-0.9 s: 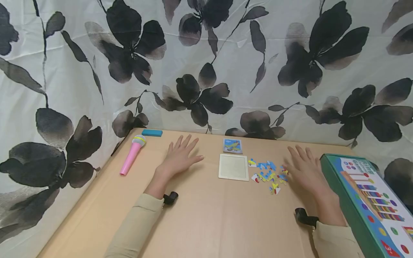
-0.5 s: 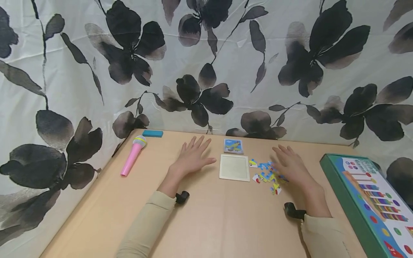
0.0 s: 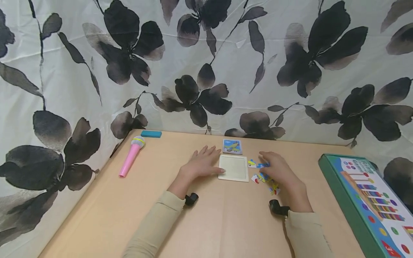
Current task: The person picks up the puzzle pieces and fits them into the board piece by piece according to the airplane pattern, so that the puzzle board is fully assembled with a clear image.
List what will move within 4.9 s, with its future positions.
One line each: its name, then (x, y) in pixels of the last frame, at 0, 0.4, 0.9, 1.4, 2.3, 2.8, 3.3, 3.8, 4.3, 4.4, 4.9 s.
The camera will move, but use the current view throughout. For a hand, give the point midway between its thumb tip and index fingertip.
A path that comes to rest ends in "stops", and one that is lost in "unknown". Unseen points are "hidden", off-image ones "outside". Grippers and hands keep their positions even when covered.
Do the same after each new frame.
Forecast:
blue corner puzzle piece: (261, 166) (261, 166) (261, 166) (262, 166) (249, 165) (242, 165) (235, 163) (231, 163) (227, 161) stops
right hand: (260, 162) (259, 166) (259, 166) (260, 168) (247, 162) (242, 162) (235, 161) (232, 162) (230, 161) stops

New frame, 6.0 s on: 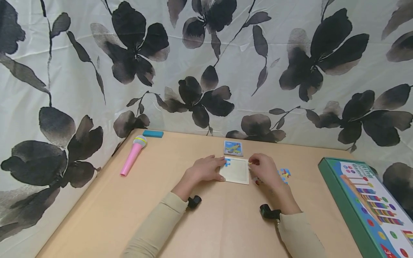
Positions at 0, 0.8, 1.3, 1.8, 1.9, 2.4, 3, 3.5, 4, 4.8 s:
blue edge puzzle piece: (273, 171) (273, 171) (269, 168) (255, 167) (253, 168) (237, 164) (233, 162) stops
right hand: (249, 164) (274, 171) (268, 169) (256, 165) (253, 166) (240, 162) (235, 160) (234, 161) (234, 162) (238, 164)

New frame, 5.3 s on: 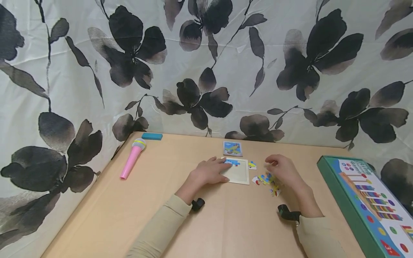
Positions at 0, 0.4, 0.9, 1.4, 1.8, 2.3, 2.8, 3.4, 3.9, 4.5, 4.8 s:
blue, red and yellow corner puzzle piece: (285, 171) (285, 170) (285, 170) (272, 165) (254, 164) (243, 164) stops
right hand: (267, 165) (284, 170) (284, 172) (271, 163) (253, 163) (241, 162) (241, 162) (241, 164) (240, 165) (241, 164) (248, 163)

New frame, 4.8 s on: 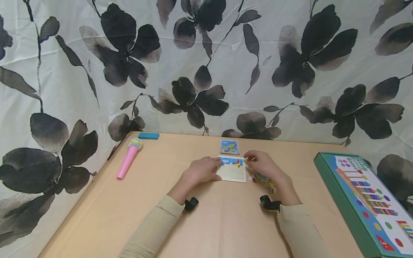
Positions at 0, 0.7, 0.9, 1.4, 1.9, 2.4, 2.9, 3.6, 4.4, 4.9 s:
blue and yellow puzzle piece: (260, 176) (260, 176) (260, 176) (260, 176) (259, 178) (258, 180) (247, 170) (226, 168) (223, 167) (223, 167)
right hand: (245, 161) (255, 162) (261, 165) (267, 170) (258, 178) (257, 183) (246, 169) (229, 165) (226, 167) (224, 169)

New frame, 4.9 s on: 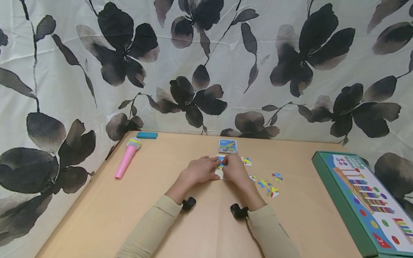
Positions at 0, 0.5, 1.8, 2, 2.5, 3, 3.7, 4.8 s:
yellow and blue center puzzle piece: (264, 183) (264, 183) (264, 183) (264, 183) (263, 183) (263, 182) (257, 172) (229, 168)
right hand: (223, 168) (223, 167) (250, 175) (257, 178) (261, 184) (262, 184) (257, 171) (229, 164)

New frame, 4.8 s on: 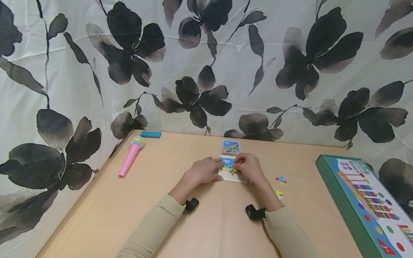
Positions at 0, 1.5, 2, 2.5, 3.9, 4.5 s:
right hand: (233, 166) (234, 166) (235, 166) (251, 163) (282, 183) (278, 175)

